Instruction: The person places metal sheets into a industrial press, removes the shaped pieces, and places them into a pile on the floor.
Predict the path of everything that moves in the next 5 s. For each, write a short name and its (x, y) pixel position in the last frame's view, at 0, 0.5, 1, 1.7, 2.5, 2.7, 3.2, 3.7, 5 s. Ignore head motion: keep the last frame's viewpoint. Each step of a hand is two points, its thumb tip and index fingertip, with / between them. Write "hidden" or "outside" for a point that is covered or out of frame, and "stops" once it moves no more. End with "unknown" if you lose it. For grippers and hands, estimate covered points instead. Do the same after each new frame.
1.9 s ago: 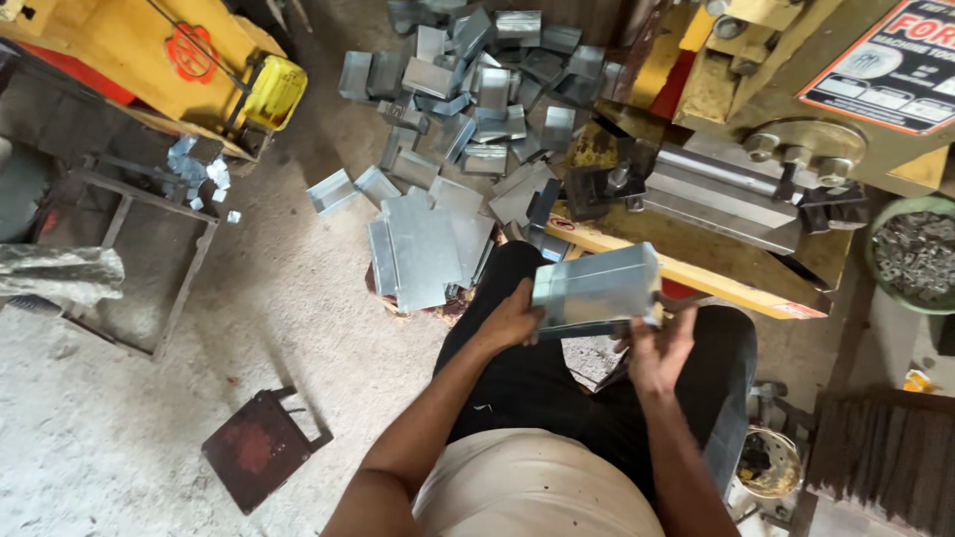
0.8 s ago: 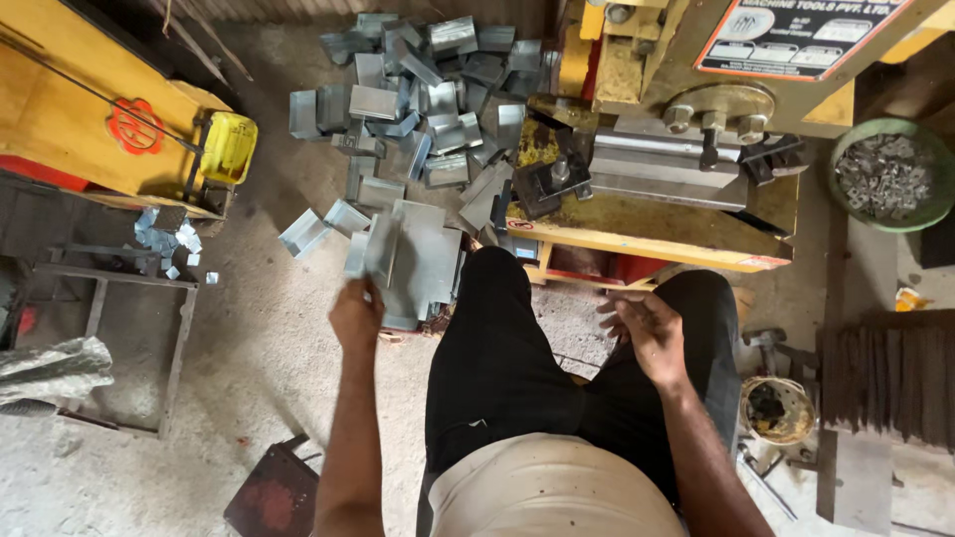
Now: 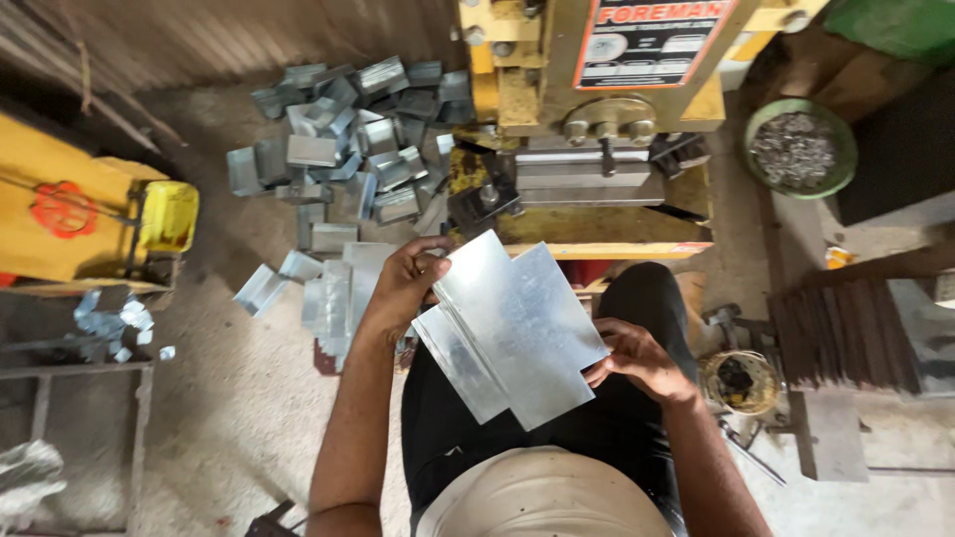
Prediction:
notched galvanized metal sheet: (510, 328) (585, 239) (585, 231) (604, 202) (587, 256) (594, 241) (592, 224) (594, 220) (586, 205)
left hand: (451, 263)/(452, 247) (494, 275)/(504, 262) (528, 267)/(539, 260) (496, 258)/(530, 245) (571, 288)/(566, 269) (540, 250)/(537, 250) (528, 262)/(524, 241) (491, 247)/(522, 237) (525, 258)/(539, 255)
right hand: (600, 360)/(585, 338) (650, 280)/(641, 259) (660, 251)/(663, 223) (718, 224)/(666, 216) (699, 285)/(702, 270) (680, 280)/(677, 258) (696, 264)/(658, 255) (728, 246)/(663, 240) (604, 253)/(584, 262)

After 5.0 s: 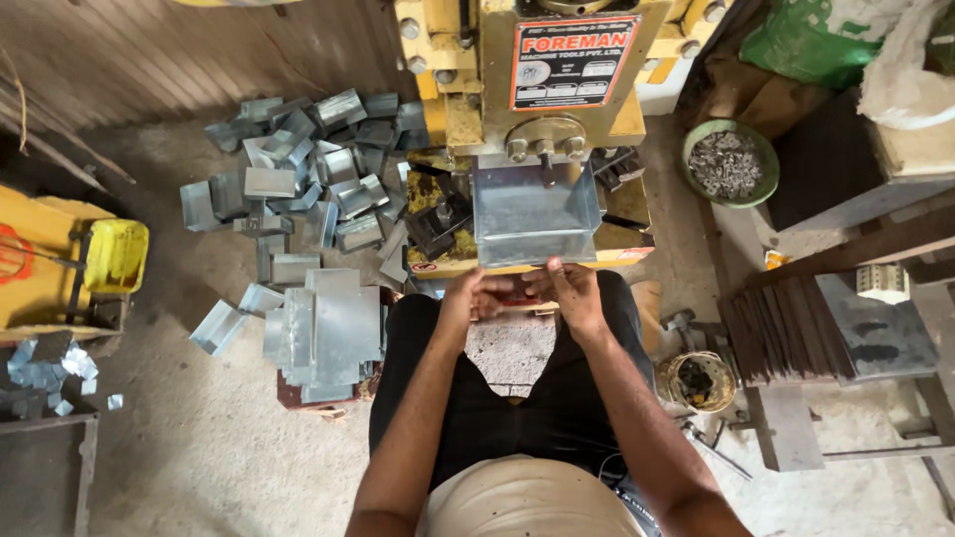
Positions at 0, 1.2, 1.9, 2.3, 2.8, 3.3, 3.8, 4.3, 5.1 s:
notched galvanized metal sheet: (534, 216) (570, 286) (535, 197) (542, 197) (547, 236) (456, 311) (258, 96) (334, 102) (334, 102)
left hand: (482, 268)/(495, 266) (512, 272)/(529, 304) (490, 236)/(481, 233) (500, 239)/(466, 223) (507, 282)/(499, 265) (420, 334)/(423, 335) (349, 303)/(300, 270) (334, 362)/(337, 371) (338, 350)/(326, 372)
right hand: (553, 260)/(536, 269) (625, 226)/(584, 220) (563, 228)/(591, 200) (567, 233)/(605, 200) (608, 241)/(612, 225) (520, 314)/(510, 291) (516, 326)/(499, 317) (541, 314)/(528, 311) (531, 321)/(518, 318)

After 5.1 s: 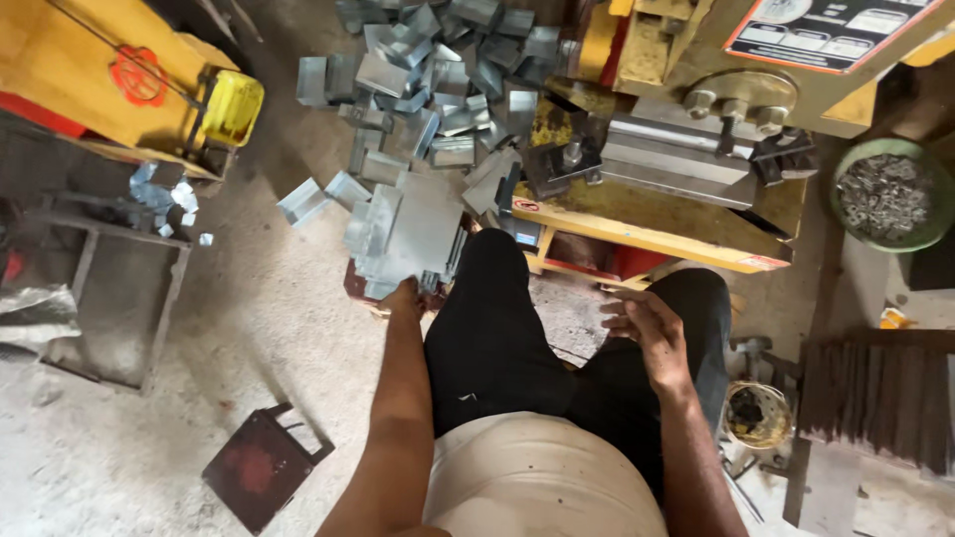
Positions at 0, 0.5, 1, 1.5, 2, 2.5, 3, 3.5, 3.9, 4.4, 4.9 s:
notched galvanized metal sheet: (413, 231) (406, 229) (517, 196) (642, 248) (670, 221) (673, 223) (674, 220) (677, 203) (674, 216) (683, 206) (678, 207)
left hand: (413, 271)/(396, 287) (391, 242)/(394, 247) (529, 299)/(543, 290) (606, 311)/(606, 267) (590, 226)/(595, 235) (597, 226)/(610, 231) (565, 210)/(605, 223) (569, 220)/(612, 218) (632, 255)/(624, 229) (600, 242)/(604, 235) (588, 226)/(602, 240)
right hand: (631, 304)/(615, 296) (618, 312)/(602, 303) (655, 311)/(610, 301) (686, 309)/(678, 283) (733, 264)/(746, 231) (757, 251)/(757, 227) (795, 244)/(753, 226) (769, 222)/(754, 216) (758, 332)/(740, 319) (762, 269)/(758, 244) (783, 258)/(748, 248)

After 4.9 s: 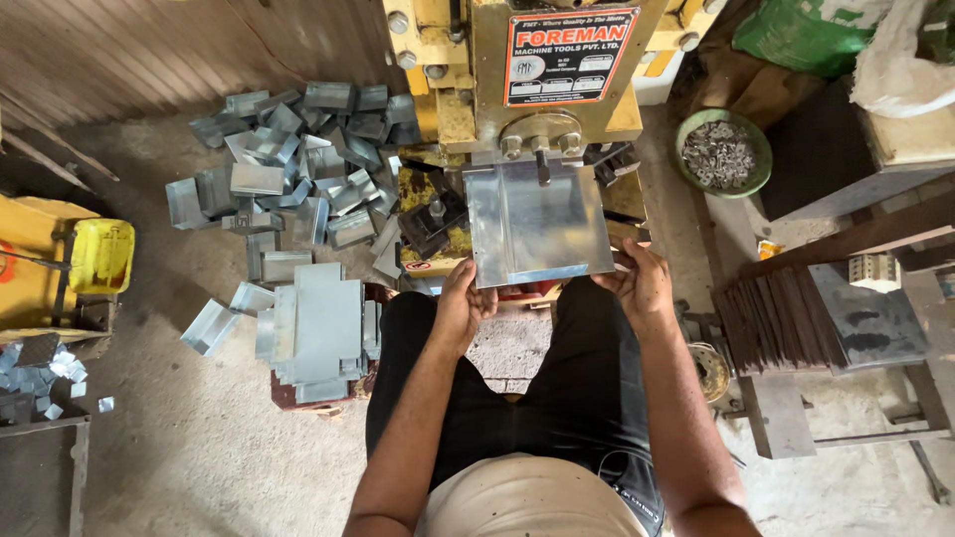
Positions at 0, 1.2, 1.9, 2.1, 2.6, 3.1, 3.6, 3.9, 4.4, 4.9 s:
notched galvanized metal sheet: (537, 224) (549, 213) (525, 224) (530, 217) (529, 211) (538, 196) (584, 274) (555, 231) (531, 203) (532, 186)
left hand: (469, 262)/(487, 270) (488, 275)/(533, 276) (494, 275)/(492, 267) (494, 263)/(493, 257) (501, 282)/(500, 277) (529, 256)/(534, 261) (532, 269)/(550, 288) (479, 269)/(499, 252) (489, 243)/(477, 230) (492, 231)/(460, 224)
right hand: (633, 241)/(608, 240) (638, 227)/(626, 226) (540, 274)/(522, 292) (538, 263)/(525, 283) (539, 262)/(531, 275) (563, 269)/(549, 271) (649, 250)/(607, 244) (586, 257)/(612, 224) (556, 234)/(586, 198) (557, 228)/(596, 197)

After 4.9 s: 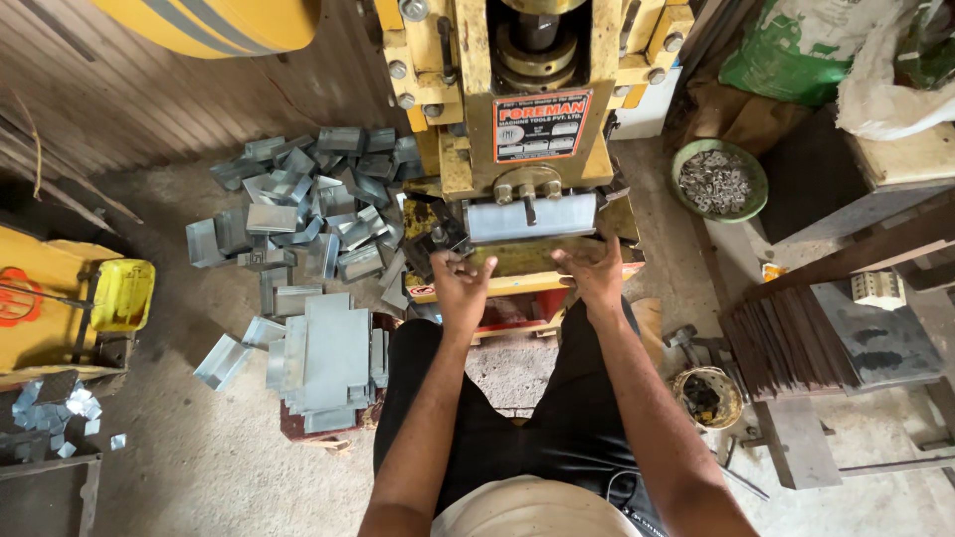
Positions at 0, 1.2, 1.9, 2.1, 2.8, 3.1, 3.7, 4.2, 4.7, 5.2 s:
notched galvanized metal sheet: (531, 218) (276, 211) (340, 212) (358, 213) stops
notched galvanized metal sheet: (328, 352) (328, 352) (332, 358) (331, 359) (294, 365) (401, 320) (535, 275) (540, 266) (543, 260) (575, 248)
left hand: (494, 260)/(464, 255) (320, 327)/(310, 315) (359, 403)/(292, 396) (355, 419)/(293, 409) (255, 408)/(266, 402) (353, 388)/(355, 374) (483, 318)/(490, 318) (484, 298)/(489, 292) (451, 289)/(486, 287) (479, 301)/(521, 286)
right hand: (556, 256)/(593, 226) (486, 362)/(462, 353) (528, 345)/(513, 342) (525, 347)/(510, 347) (521, 352)/(508, 350) (518, 393)/(500, 365) (606, 312)/(593, 300) (603, 294)/(610, 265) (642, 259)/(611, 261) (627, 263)/(607, 259)

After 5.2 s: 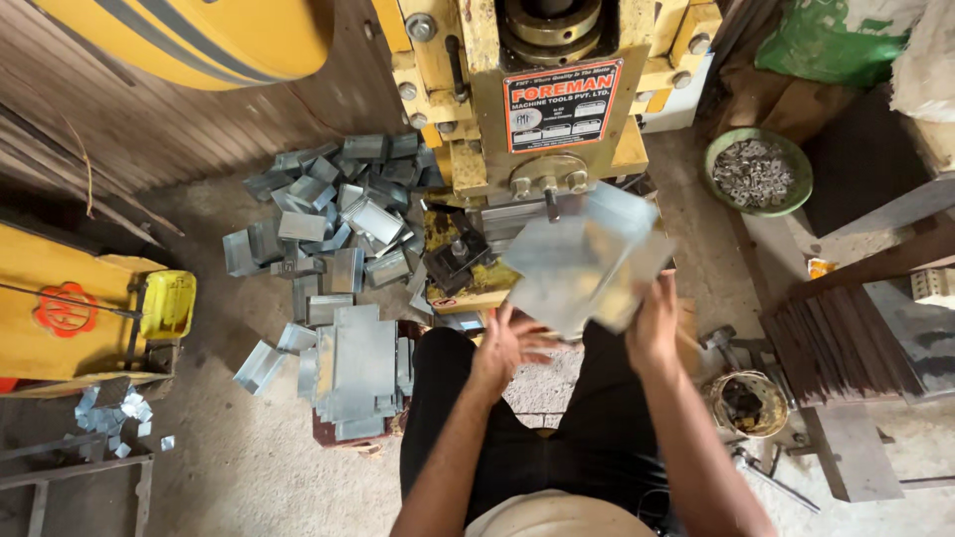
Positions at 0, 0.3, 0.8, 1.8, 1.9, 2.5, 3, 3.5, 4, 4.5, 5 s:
notched galvanized metal sheet: (588, 260) (547, 276) (553, 268) (557, 259) (579, 254) (548, 254) (551, 234) (595, 316) (555, 253) (551, 237) (559, 255)
left hand: (487, 316)/(533, 300) (544, 332)/(545, 305) (504, 318)/(511, 309) (480, 306)/(519, 304) (498, 316)/(522, 304) (509, 307)/(504, 291) (537, 298)/(547, 298) (549, 319)/(560, 338) (518, 301)/(508, 286) (503, 272)/(481, 260) (504, 299)/(504, 284)
right hand: (642, 275)/(621, 270) (644, 362)/(632, 356) (630, 297)/(625, 274) (623, 251)/(612, 249) (633, 267)/(625, 259) (575, 301)/(562, 308) (601, 299)/(580, 299) (644, 288)/(604, 274) (581, 284)/(612, 246) (579, 263)/(613, 228) (637, 254)/(621, 244)

